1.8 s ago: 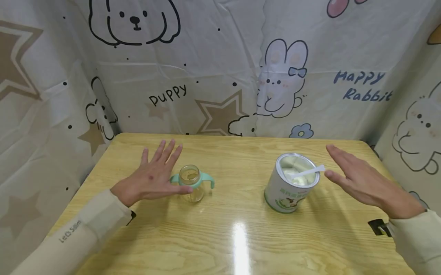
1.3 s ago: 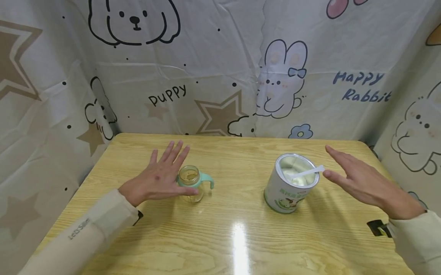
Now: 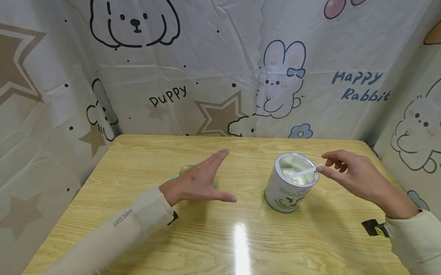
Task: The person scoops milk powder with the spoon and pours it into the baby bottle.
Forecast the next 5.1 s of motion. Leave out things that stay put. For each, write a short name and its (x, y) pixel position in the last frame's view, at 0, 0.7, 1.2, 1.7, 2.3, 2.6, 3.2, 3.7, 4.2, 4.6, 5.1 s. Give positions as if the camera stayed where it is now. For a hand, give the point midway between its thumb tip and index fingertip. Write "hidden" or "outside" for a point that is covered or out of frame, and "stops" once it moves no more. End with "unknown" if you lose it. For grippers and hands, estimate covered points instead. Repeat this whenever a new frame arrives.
white plastic measuring spoon: (305, 172) (305, 172) (305, 172) (304, 173) (300, 175) (296, 176) (298, 179) (302, 169) (308, 166) stops
left hand: (232, 171) (250, 177) (259, 179) (271, 178) (281, 173) (289, 176) stops
right hand: (316, 163) (316, 168) (316, 170) (317, 169) (308, 172) (304, 175) (303, 175) (315, 162) (326, 163) stops

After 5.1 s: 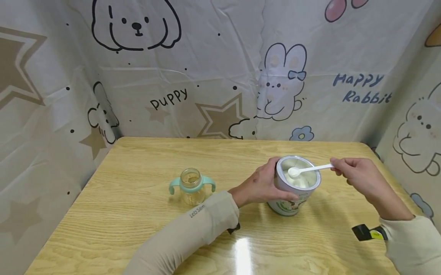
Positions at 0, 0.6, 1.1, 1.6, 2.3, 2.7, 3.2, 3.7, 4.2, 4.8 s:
white plastic measuring spoon: (309, 169) (310, 164) (308, 158) (300, 155) (288, 152) (277, 153) (265, 150) (252, 148) (235, 149) (218, 151)
clear baby bottle with green handles: (192, 186) (192, 186) (192, 186) (192, 186) (192, 186) (192, 186) (192, 186) (193, 183) (191, 179) (191, 176)
left hand: (289, 176) (270, 171) (252, 167) (235, 165) (212, 166) (202, 173) (196, 179) (196, 176) (194, 171) (193, 168)
right hand: (328, 166) (328, 161) (326, 156) (318, 154) (304, 150) (294, 150) (283, 147) (270, 145) (254, 146) (237, 149)

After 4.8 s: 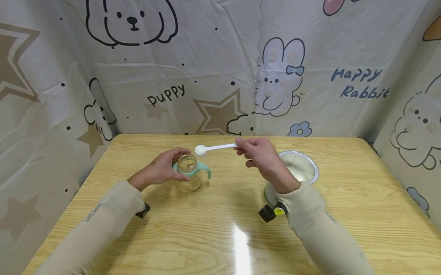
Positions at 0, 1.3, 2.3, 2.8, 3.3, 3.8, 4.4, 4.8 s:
white plastic measuring spoon: (216, 147) (201, 158) (200, 159) (200, 159) (201, 159) (203, 153) (218, 148) (232, 146)
left hand: (192, 165) (191, 164) (191, 164) (191, 165) (191, 165) (193, 164) (200, 155) (208, 155)
right hand: (235, 146) (216, 155) (213, 156) (214, 156) (215, 153) (219, 147) (236, 143) (251, 141)

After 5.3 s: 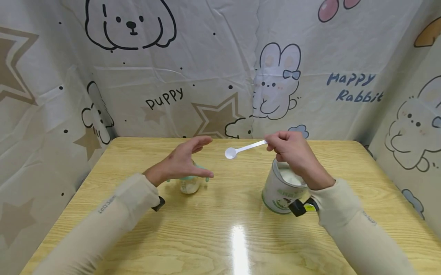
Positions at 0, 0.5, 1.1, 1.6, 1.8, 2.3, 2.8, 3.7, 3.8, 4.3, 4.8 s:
white plastic measuring spoon: (246, 147) (263, 144) (278, 148) (293, 150) (299, 151) (307, 157) (309, 165) (303, 169) (304, 170) (298, 171) (287, 170)
left hand: (213, 157) (220, 156) (232, 159) (244, 163) (249, 164) (258, 167) (268, 171) (285, 173) stops
right hand: (265, 143) (281, 139) (296, 143) (311, 145) (317, 146) (326, 150) (328, 156) (311, 158) (311, 159) (301, 160) (289, 161)

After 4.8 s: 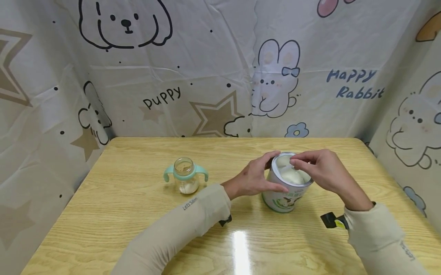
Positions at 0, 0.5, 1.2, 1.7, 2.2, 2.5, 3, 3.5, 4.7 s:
white plastic measuring spoon: (287, 169) (293, 169) (304, 164) (305, 161) (304, 157) (302, 154) (296, 153) (291, 151) (274, 148)
left hand: (284, 170) (283, 171) (283, 170) (283, 170) (277, 167) (273, 166) (260, 163) (250, 161) (229, 158)
right hand: (289, 161) (300, 156) (318, 157) (320, 154) (319, 150) (317, 148) (312, 146) (307, 144) (289, 140)

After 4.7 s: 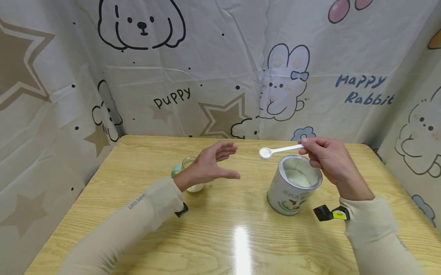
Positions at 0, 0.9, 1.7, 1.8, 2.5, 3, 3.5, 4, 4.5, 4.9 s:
white plastic measuring spoon: (282, 150) (262, 147) (249, 146) (246, 146) (229, 147) (217, 149) (211, 153) (206, 156) stops
left hand: (236, 158) (217, 151) (205, 153) (204, 154) (196, 159) (195, 164) stops
right hand: (297, 143) (277, 140) (265, 140) (261, 140) (246, 143) (234, 146) (227, 150) (220, 153) (217, 158) (218, 160)

